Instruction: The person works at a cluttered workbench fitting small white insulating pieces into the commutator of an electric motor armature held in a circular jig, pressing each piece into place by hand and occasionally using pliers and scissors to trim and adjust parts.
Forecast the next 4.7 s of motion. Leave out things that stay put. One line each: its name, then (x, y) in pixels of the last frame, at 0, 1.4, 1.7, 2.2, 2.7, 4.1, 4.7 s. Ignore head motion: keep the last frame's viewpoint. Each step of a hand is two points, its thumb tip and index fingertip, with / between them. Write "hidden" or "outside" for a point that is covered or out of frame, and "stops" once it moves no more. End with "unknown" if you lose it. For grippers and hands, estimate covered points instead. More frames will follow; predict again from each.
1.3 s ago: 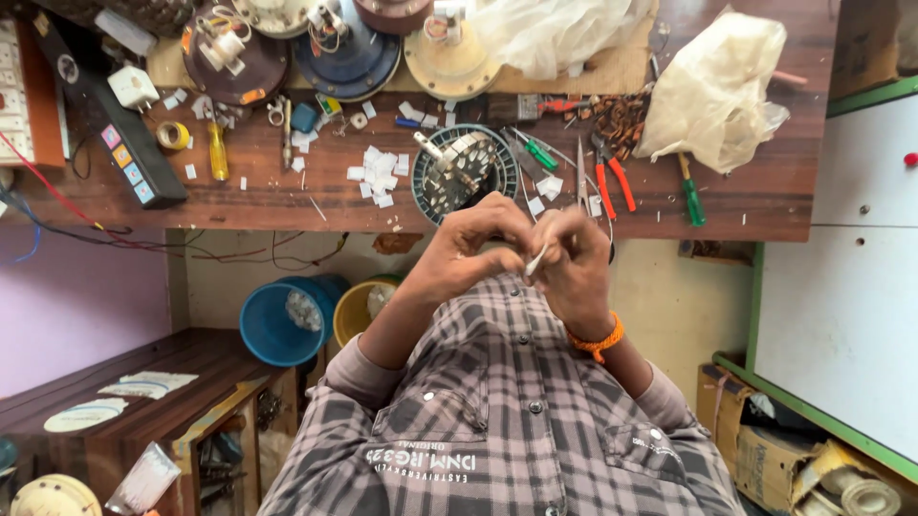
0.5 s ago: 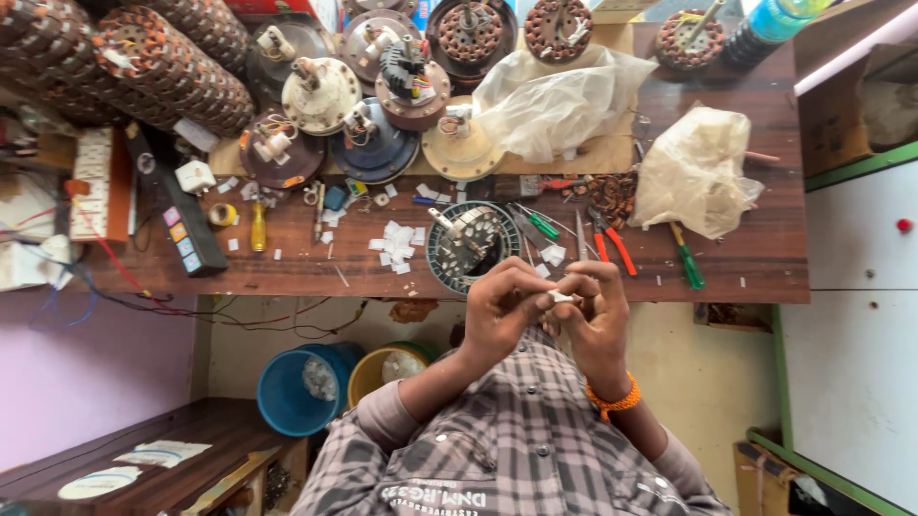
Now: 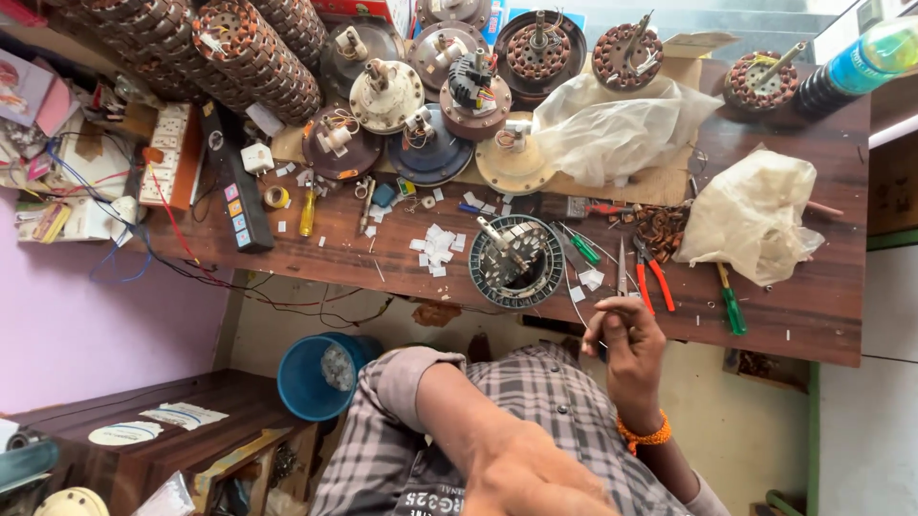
small white insulating piece: hidden hidden hidden hidden hidden (570, 389) (561, 347)
left hand: (581, 508)/outside (631, 415)/(640, 399) (589, 383)/(601, 365) (554, 408)/(548, 389) outside/(558, 431) (559, 383)/(566, 372) (560, 343)/(569, 338)
right hand: (611, 313)/(600, 308) (641, 384)/(656, 364) (615, 360)/(617, 355) outside outside (574, 403)/(578, 387) (595, 345)/(588, 341)

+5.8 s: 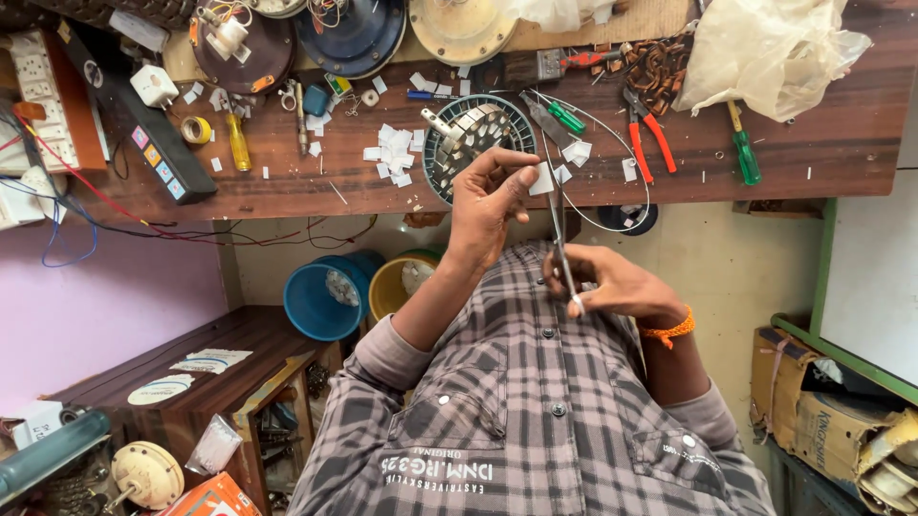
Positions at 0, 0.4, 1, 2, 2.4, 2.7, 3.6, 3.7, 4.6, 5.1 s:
small white insulating piece: (541, 178) (534, 182) (543, 178) (540, 169) (539, 163) (543, 160) (535, 162) (538, 169) (549, 210) (547, 216)
steel scissors: (558, 232) (545, 237) (547, 238) (541, 227) (542, 221) (544, 218) (626, 144) (615, 139) stops
left hand: (530, 172)/(533, 159) (517, 178)/(516, 168) (520, 176)/(520, 165) (511, 166)/(510, 155) (509, 160)/(509, 150) (512, 159)/(512, 148) (498, 174)/(496, 159) (503, 183)/(501, 172) (513, 233)/(507, 210) (500, 241)/(481, 240)
right hand: (562, 322)/(548, 284) (551, 321)/(522, 281) (553, 325)/(525, 278) (548, 316)/(521, 269) (551, 297)/(534, 276) (560, 292)/(541, 275) (620, 180)/(633, 168) (616, 157)/(620, 145) (526, 218)/(533, 215) (506, 256)/(513, 234)

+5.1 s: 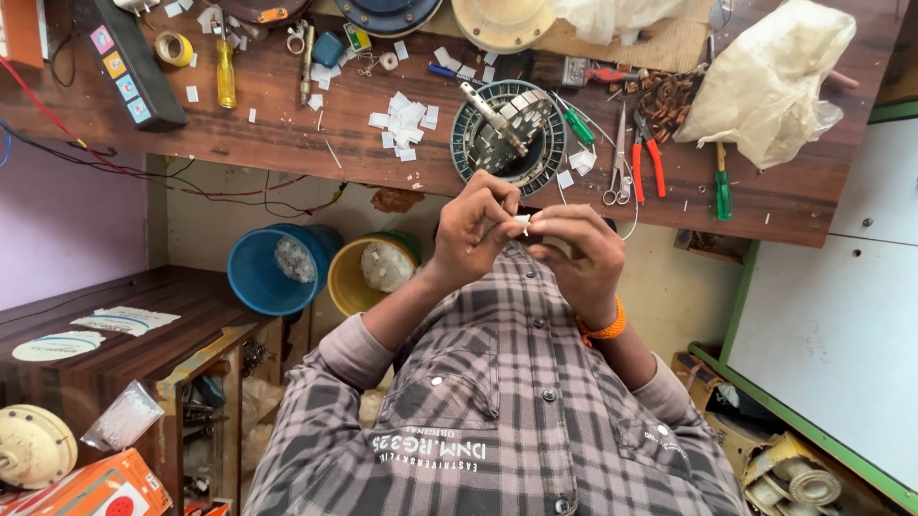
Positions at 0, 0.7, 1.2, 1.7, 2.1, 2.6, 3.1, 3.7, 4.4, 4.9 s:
small white insulating piece: (522, 221) (529, 149) (558, 228) (582, 293) (599, 339) stops
slotted motor armature with shaft: (506, 129) (511, 128) (516, 132) (471, 109) hidden hidden hidden hidden hidden hidden
left hand: (527, 228)/(506, 224) (500, 167)/(485, 119) (494, 155)/(506, 104) (423, 129)/(413, 94) (664, 167)/(663, 149) (777, 498)/(782, 501) outside outside outside outside
right hand: (524, 245)/(538, 224) (522, 156)/(526, 158) (522, 157)/(530, 156) (551, 247)/(558, 240) (547, 466)/(542, 462) outside outside outside outside outside

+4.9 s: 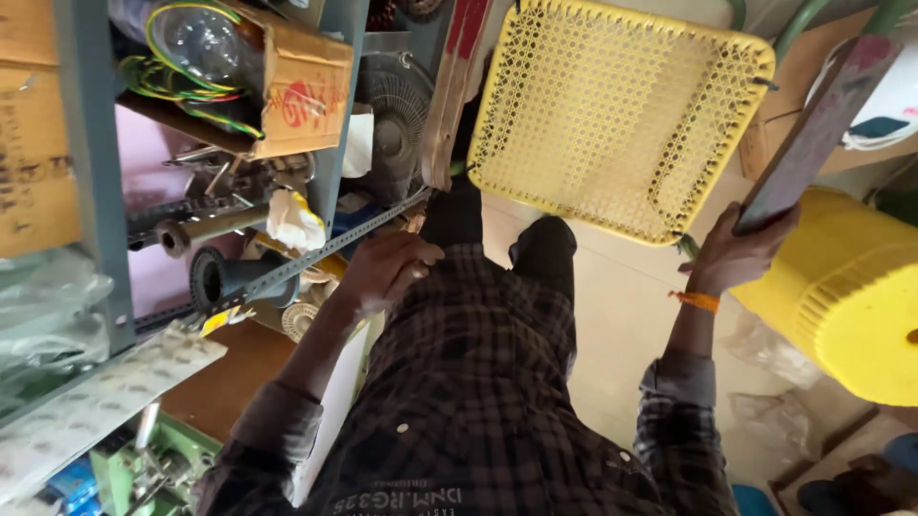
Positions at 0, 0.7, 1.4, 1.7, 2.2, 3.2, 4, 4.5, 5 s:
left hand: (427, 267)/(433, 254) (397, 265)/(411, 275) (374, 342)/(407, 332) (361, 424)/(395, 406) (507, 453)/(513, 452) (510, 422)/(517, 417) unknown
right hand: (746, 197)/(825, 184) (713, 210)/(812, 200) (586, 358)/(589, 345) (561, 270)/(558, 262) (701, 386)/(696, 373) (705, 209)/(711, 196) (671, 245)/(690, 228) (655, 230)/(678, 213) (647, 355)/(636, 340)

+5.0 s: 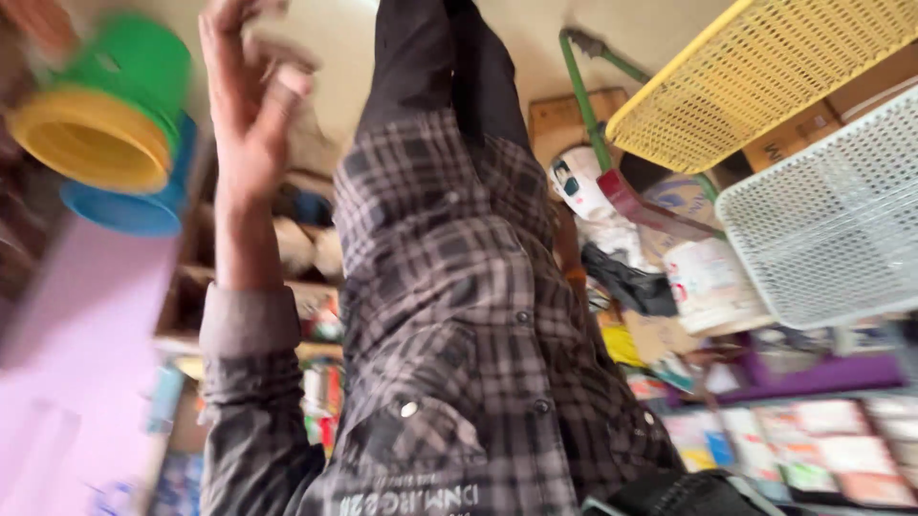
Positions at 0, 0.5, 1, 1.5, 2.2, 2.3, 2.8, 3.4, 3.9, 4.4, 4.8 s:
small white insulating piece: hidden hidden outside outside (44, 194) (5, 222) outside outside hidden hidden hidden
left hand: (300, 63)/(272, 4) (366, 222)/(396, 193) outside (340, 6)/outside (83, 369)/outside outside outside outside outside outside outside
right hand: (538, 191)/(538, 169) outside outside outside (70, 161)/(56, 155) (4, 227)/outside outside outside outside outside outside

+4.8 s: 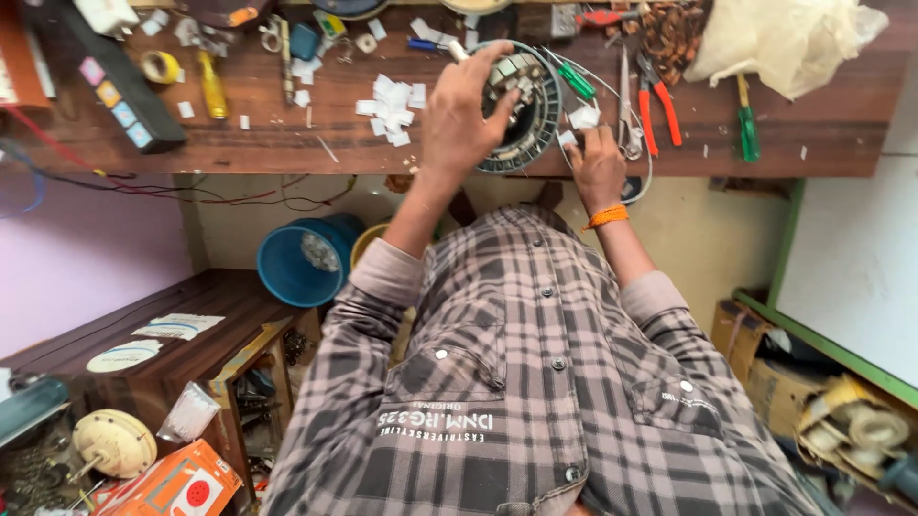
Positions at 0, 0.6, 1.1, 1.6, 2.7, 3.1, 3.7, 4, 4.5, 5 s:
small white insulating piece: (567, 139) (568, 138) (591, 146) (579, 188) (647, 201) (619, 180) (584, 153) (580, 152) (605, 159) (577, 179)
left hand: (513, 92)/(506, 45) (497, 90)/(485, 70) (496, 121)/(479, 99) (577, 176)/(574, 167) (552, 134)/(558, 134) (595, 183)/(618, 138) (582, 165)/(578, 139) (579, 156)/(572, 151) (591, 163)/(604, 157) (567, 177)/(570, 166)
right hand: (564, 136)/(575, 126) (565, 139)/(577, 125) (594, 144)/(591, 133) (582, 177)/(583, 175) (653, 188)/(660, 184) (629, 156)/(628, 142) (597, 161)/(596, 141) (592, 165)/(596, 153) (618, 142)/(604, 122) (583, 177)/(591, 164)

